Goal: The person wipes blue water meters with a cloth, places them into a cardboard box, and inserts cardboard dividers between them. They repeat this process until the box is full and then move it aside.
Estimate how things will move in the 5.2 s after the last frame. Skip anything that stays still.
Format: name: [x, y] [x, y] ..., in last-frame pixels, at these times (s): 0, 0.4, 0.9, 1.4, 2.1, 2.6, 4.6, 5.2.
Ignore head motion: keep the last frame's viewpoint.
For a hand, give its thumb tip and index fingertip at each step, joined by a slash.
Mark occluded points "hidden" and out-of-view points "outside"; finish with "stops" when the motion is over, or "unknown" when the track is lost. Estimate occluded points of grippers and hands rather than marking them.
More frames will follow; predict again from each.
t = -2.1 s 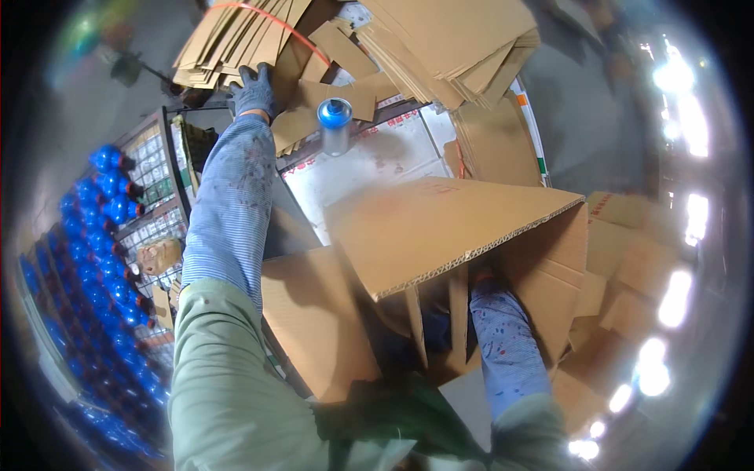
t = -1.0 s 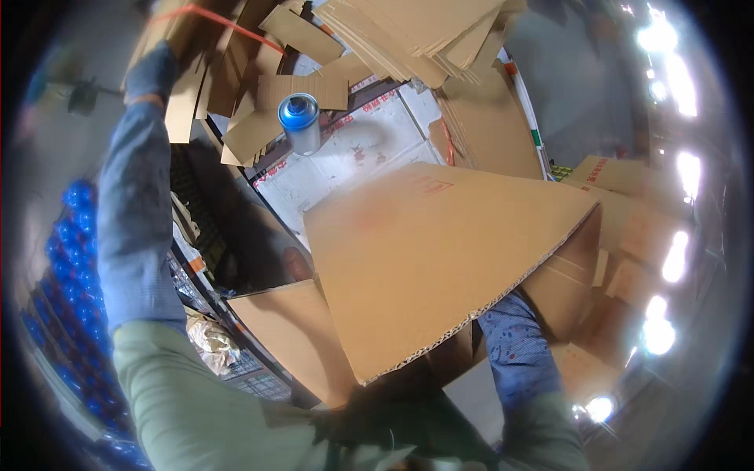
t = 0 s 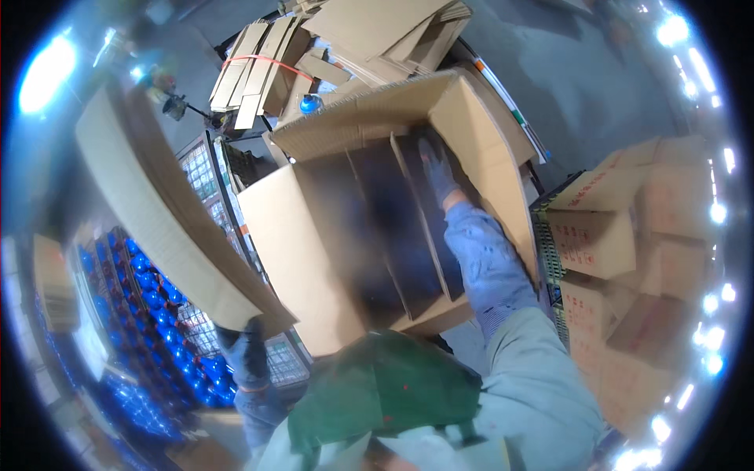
open cardboard box: [389, 218] [389, 218] [389, 218] [389, 218] [383, 233] [309, 264] [365, 250] [367, 239]
bunch of long cardboard strips: [171, 212] [386, 239] [415, 219] [391, 216] stops
single long cardboard strip: hidden hidden hidden [484, 154] [244, 329] [252, 337] stops
blue water meter: hidden hidden hidden hidden [210, 383] [229, 371] hidden [364, 287]
blue water meter: hidden hidden hidden hidden [220, 388] [220, 388] [236, 378] [236, 333]
left hand: [253, 321]/[230, 297] [380, 322]/[364, 288] [380, 289]/[376, 268] [382, 300]/[379, 287] [291, 356]/[284, 349] [250, 375]/[251, 379] [244, 390]/[245, 393] [241, 363]/[259, 370]
right hand: [415, 166]/[420, 147] [405, 292]/[397, 298] [426, 233]/[427, 239] [463, 225]/[465, 203] [328, 295]/[312, 269] [354, 280]/[327, 261] [353, 274]/[353, 235] [341, 292]/[342, 255]

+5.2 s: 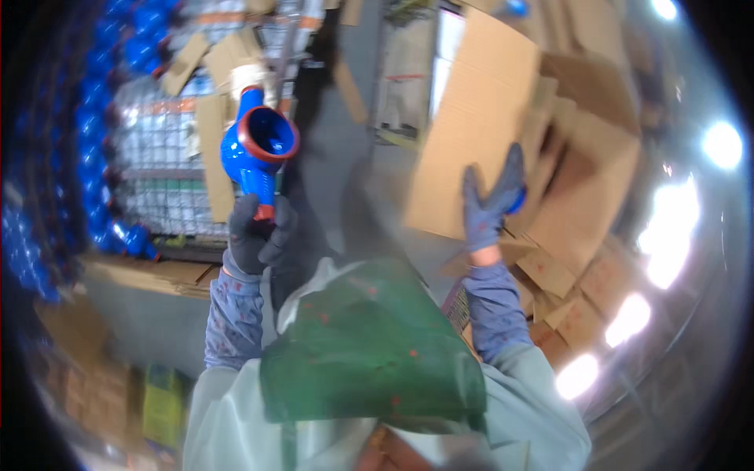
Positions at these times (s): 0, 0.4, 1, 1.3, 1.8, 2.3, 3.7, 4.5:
open cardboard box: [536, 159] [526, 174] [502, 150] [508, 147] [503, 150] [506, 149] [513, 148] [513, 148]
blue water meter: [259, 144] [557, 212] hidden hidden hidden hidden [549, 210] [549, 210]
blue water meter: [135, 240] [135, 240] [137, 237] [143, 235] [139, 196] [147, 198] [581, 301] [539, 204]
left hand: [248, 199]/[279, 223] [470, 256]/[466, 243] [159, 238]/[155, 242] [167, 236]/[162, 240] [159, 209]/[164, 212] [141, 201]/[144, 207] [505, 284]/[551, 261] [503, 158]/[493, 140]
right hand: [469, 178]/[514, 152] [563, 218]/[578, 202] [503, 177]/[539, 162] [505, 167]/[541, 153] [491, 172]/[529, 157] [494, 171]/[529, 155] [562, 270]/[549, 240] [532, 155]/[545, 137]

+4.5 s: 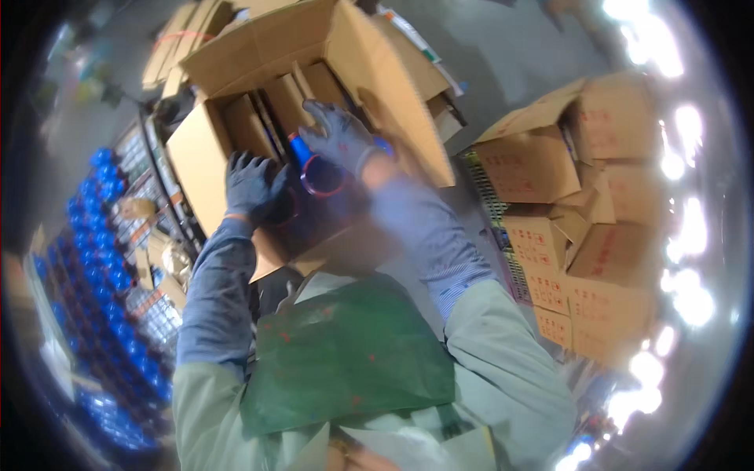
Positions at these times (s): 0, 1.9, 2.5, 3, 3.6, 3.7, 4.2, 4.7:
stack of small cardboard dividers: hidden [253, 183] [321, 218] [332, 215] [342, 241] [349, 244] [211, 217] [146, 255]
blue water meter: hidden hidden hidden hidden hidden hidden [108, 240] [133, 280]
left hand: [288, 171]/[277, 166] [187, 182]/[196, 145] [276, 149]/[281, 134] [324, 150]/[336, 137] [357, 125]/[359, 124] [370, 137]/[371, 132] [200, 230]/[196, 211] [154, 291]/[156, 295]
right hand: [310, 139]/[321, 110] [241, 184]/[242, 157] [334, 232]/[323, 216] [332, 224]/[338, 211] [360, 245]/[354, 229] [382, 252]/[373, 233] [237, 154]/[235, 117] [237, 154]/[225, 122]

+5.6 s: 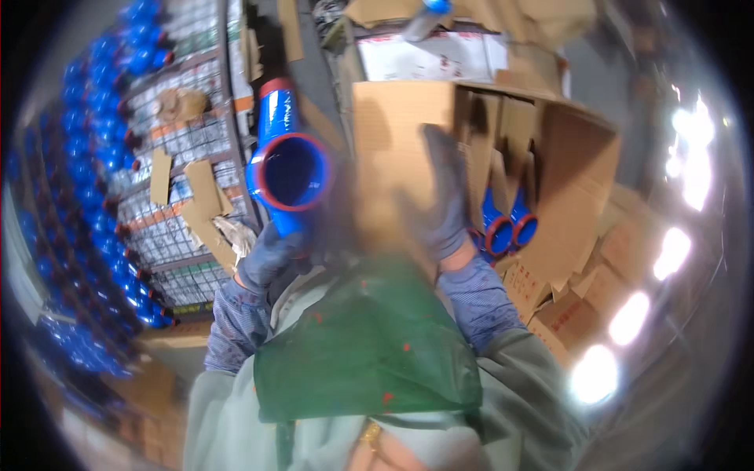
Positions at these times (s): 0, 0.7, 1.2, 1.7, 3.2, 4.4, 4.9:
blue water meter: [289, 171] [470, 160] hidden hidden hidden [489, 165] [489, 165]
blue water meter: [115, 155] [115, 155] [116, 154] [147, 188] hidden [534, 165] [534, 165]
blue water meter: [110, 130] [110, 130] [110, 130] [110, 130] [107, 129] [588, 215] [529, 139]
left hand: [298, 236]/[314, 219] [377, 222]/[390, 197] [131, 158]/[137, 162] [153, 211]/[174, 197] [132, 128]/[139, 130] [510, 260]/[537, 224] [485, 233]/[495, 218]
right hand: [396, 191]/[430, 130] [468, 164]/[483, 140] [470, 128]/[479, 112] [465, 122]/[483, 107] [435, 171]/[462, 128] [575, 233]/[606, 209] [504, 143]/[511, 123]

